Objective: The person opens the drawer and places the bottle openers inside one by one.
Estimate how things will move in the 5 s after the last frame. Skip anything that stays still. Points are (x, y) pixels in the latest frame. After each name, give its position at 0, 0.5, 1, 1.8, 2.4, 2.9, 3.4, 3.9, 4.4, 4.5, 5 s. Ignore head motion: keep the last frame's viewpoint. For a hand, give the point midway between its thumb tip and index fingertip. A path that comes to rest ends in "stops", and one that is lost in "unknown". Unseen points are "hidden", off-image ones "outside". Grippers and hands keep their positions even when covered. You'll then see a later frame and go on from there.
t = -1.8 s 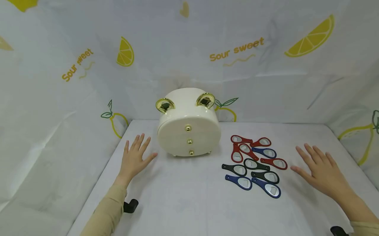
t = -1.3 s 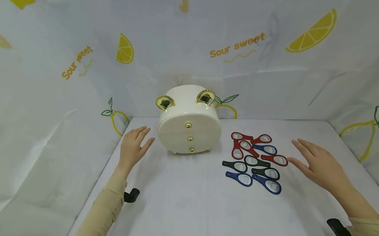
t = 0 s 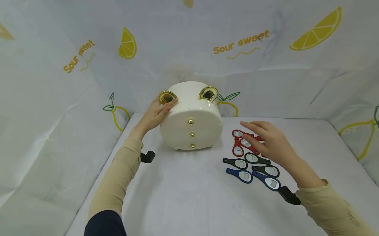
cream top drawer with gold knob: (191, 119) (191, 119) (191, 119) (191, 118) (190, 121) (191, 129) (191, 137) (192, 140) stops
right hand: (246, 132) (221, 120) (199, 119) (194, 122) (193, 126) (195, 137) (195, 149) (196, 152) (198, 152) (199, 151) (223, 146)

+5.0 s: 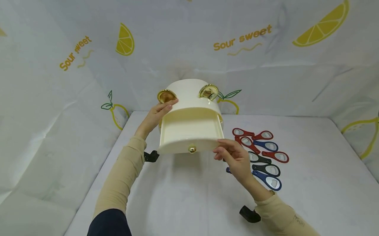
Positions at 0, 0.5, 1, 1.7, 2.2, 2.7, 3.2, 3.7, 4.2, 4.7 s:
black bottle opener: (236, 162) (236, 162) (236, 162) (236, 162) (236, 160) (237, 159) (241, 153) (244, 135) (223, 123) (199, 118)
right hand: (223, 146) (252, 147) (249, 158) (247, 163) (246, 164) (246, 163) (252, 157) (257, 138) (236, 126) (211, 121)

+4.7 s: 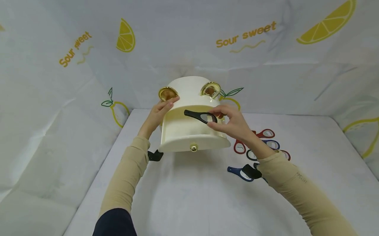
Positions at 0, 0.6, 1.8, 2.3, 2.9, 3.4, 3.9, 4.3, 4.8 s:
black bottle opener: (201, 117) (189, 125) (189, 129) stops
right hand: (214, 119) (200, 126) (199, 129) (206, 122) (247, 124) (281, 137) (290, 148) (291, 155) (289, 158)

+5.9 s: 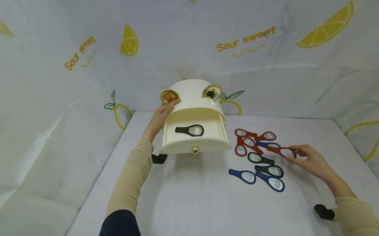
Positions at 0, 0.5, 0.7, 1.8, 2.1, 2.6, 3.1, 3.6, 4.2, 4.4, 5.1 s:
red bottle opener: (282, 151) (276, 140) (272, 137) (227, 117) (211, 115) (191, 120) (187, 130) stops
right hand: (292, 154) (289, 145) (285, 140) (239, 119) (223, 117) (201, 123) (196, 129) (197, 130) (197, 127) (200, 126) (233, 118)

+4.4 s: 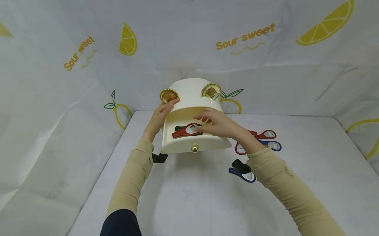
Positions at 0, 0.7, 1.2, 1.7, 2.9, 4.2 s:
right hand: (199, 125) (232, 116) (268, 122) (290, 137) (284, 169) (282, 172)

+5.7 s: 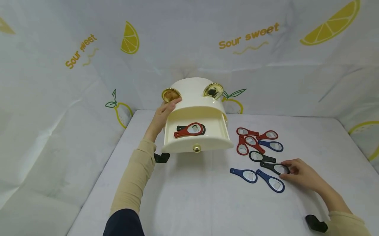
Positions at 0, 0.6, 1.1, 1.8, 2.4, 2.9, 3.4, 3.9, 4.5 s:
black bottle opener: (276, 168) (280, 160) (277, 145) (243, 123) (206, 116) (190, 122) (188, 128) stops
right hand: (285, 171) (291, 163) (290, 148) (255, 127) (218, 118) (201, 124) (198, 127) (199, 127) (198, 123)

